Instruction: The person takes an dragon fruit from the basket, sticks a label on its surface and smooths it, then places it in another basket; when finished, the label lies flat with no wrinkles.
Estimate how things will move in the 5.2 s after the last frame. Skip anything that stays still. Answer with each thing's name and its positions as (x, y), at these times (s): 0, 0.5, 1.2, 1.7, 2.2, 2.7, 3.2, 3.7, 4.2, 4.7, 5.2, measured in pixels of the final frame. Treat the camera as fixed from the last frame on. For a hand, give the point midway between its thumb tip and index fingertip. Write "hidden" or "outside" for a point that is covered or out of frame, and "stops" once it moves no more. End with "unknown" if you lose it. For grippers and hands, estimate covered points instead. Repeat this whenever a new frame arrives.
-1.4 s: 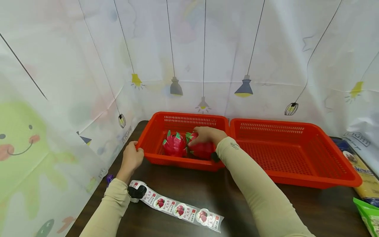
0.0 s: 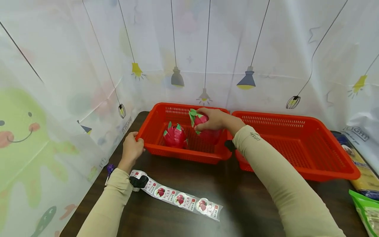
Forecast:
pink dragon fruit with green tips: (208, 128) (229, 134) (253, 203) (254, 206) (254, 203) (252, 203) (251, 203) (255, 202) stops
roll of fruit labels with trailing backing strip: (171, 196) (171, 196) (171, 196) (171, 196) (171, 196) (164, 192) (169, 190) (174, 187) (179, 192) (181, 203) (171, 196)
white dragon fruit sticker label: (207, 207) (207, 207) (207, 207) (207, 207) (207, 207) (207, 207) (209, 196) (214, 190) (213, 195) (216, 205) (268, 188)
white dragon fruit sticker label: (185, 201) (185, 201) (185, 201) (185, 201) (185, 201) (185, 201) (191, 194) (196, 189) (192, 193) (193, 203) (186, 202)
left hand: (147, 135) (147, 135) (148, 135) (147, 135) (163, 146) (193, 200) (193, 193) (199, 190) (207, 182) (206, 194) (197, 195)
right hand: (202, 121) (225, 126) (245, 194) (245, 196) (244, 194) (243, 192) (237, 181) (215, 184) (215, 189) (221, 200) (274, 179)

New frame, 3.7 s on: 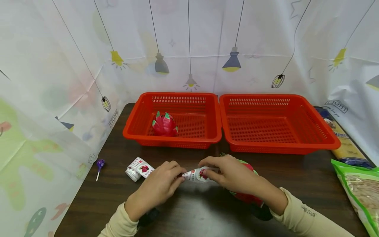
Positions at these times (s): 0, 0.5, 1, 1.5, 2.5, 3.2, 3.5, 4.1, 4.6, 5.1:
pink dragon fruit with green tips: (245, 182) (245, 182) (245, 182) (245, 182) (243, 181) (242, 180) (243, 181) (242, 181) (241, 182) (248, 189)
roll of fruit labels with trailing backing strip: (166, 175) (171, 179) (173, 189) (164, 185) stops
white dragon fruit sticker label: (205, 174) (205, 179) (208, 188) (257, 166) (243, 184) (243, 184) (239, 182) (236, 180) (234, 181) (234, 191)
white dragon fruit sticker label: (188, 175) (184, 179) (186, 189) (179, 189) stops
left hand: (192, 176) (199, 167) (199, 179) (191, 182) (241, 169) (238, 171) (248, 175) (249, 176) (248, 177) (255, 184)
right hand: (207, 169) (206, 173) (213, 182) (262, 158) (249, 175) (261, 178) (265, 177) (342, 139) (336, 137) (335, 138)

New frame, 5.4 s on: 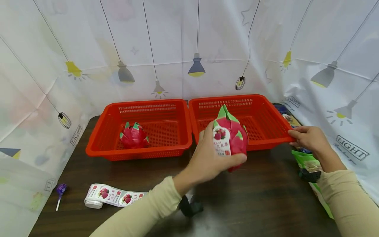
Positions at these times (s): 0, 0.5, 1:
pink dragon fruit with green tips: (229, 140) (244, 118) (249, 125)
white dragon fruit sticker label: (221, 141) (242, 116) (250, 124)
left hand: (237, 136) (249, 119) (255, 126)

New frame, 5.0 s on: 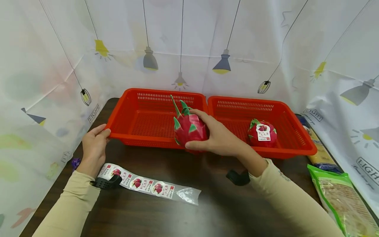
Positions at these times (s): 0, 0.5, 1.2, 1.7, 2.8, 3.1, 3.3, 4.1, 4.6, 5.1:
pink dragon fruit with green tips: (191, 132) (222, 190) (228, 184) stops
roll of fruit labels with trailing backing strip: (147, 186) (147, 186) (147, 186) (147, 186) (154, 181) (165, 182) (167, 184) (165, 198) (164, 202) (154, 194)
white dragon fruit sticker label: (163, 190) (163, 190) (163, 190) (163, 190) (168, 184) (181, 186) (182, 190) (183, 201) (183, 205) (213, 170)
left hand: (118, 126) (117, 126) (118, 126) (141, 144) (163, 181) (175, 182) (177, 184) (180, 187) (176, 194) (166, 186)
right hand: (195, 128) (225, 184) (232, 176) (233, 176) (227, 165) (198, 175) (190, 181) (189, 193) (189, 195) (223, 164)

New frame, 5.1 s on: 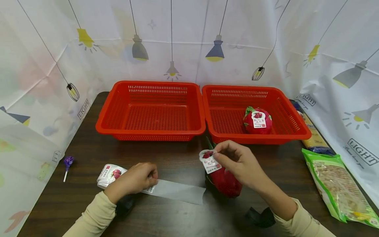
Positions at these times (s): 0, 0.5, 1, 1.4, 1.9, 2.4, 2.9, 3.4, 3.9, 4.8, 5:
pink dragon fruit with green tips: (225, 176) (225, 176) (225, 176) (227, 171) (226, 168) (226, 169) (226, 170) (226, 169) (226, 169) (240, 182) (240, 139)
white dragon fruit sticker label: (210, 161) (226, 162) (225, 177) (215, 172) (218, 170) (218, 170) (217, 171) (216, 168) (216, 167) (221, 178) (225, 134)
left hand: (164, 180) (180, 170) (222, 166) (218, 166) (219, 163) (218, 160) (214, 159) (227, 156) (230, 158) (246, 165) (247, 128)
right hand: (220, 155) (240, 155) (237, 170) (228, 172) (229, 171) (230, 172) (263, 153) (315, 127) (307, 127) stops

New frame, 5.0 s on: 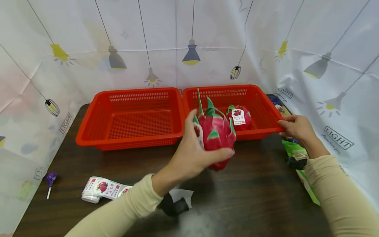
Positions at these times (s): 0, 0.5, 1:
pink dragon fruit with green tips: (215, 138) (213, 114) hidden
white dragon fruit sticker label: (199, 134) (209, 105) hidden
left hand: (220, 126) (219, 108) unknown

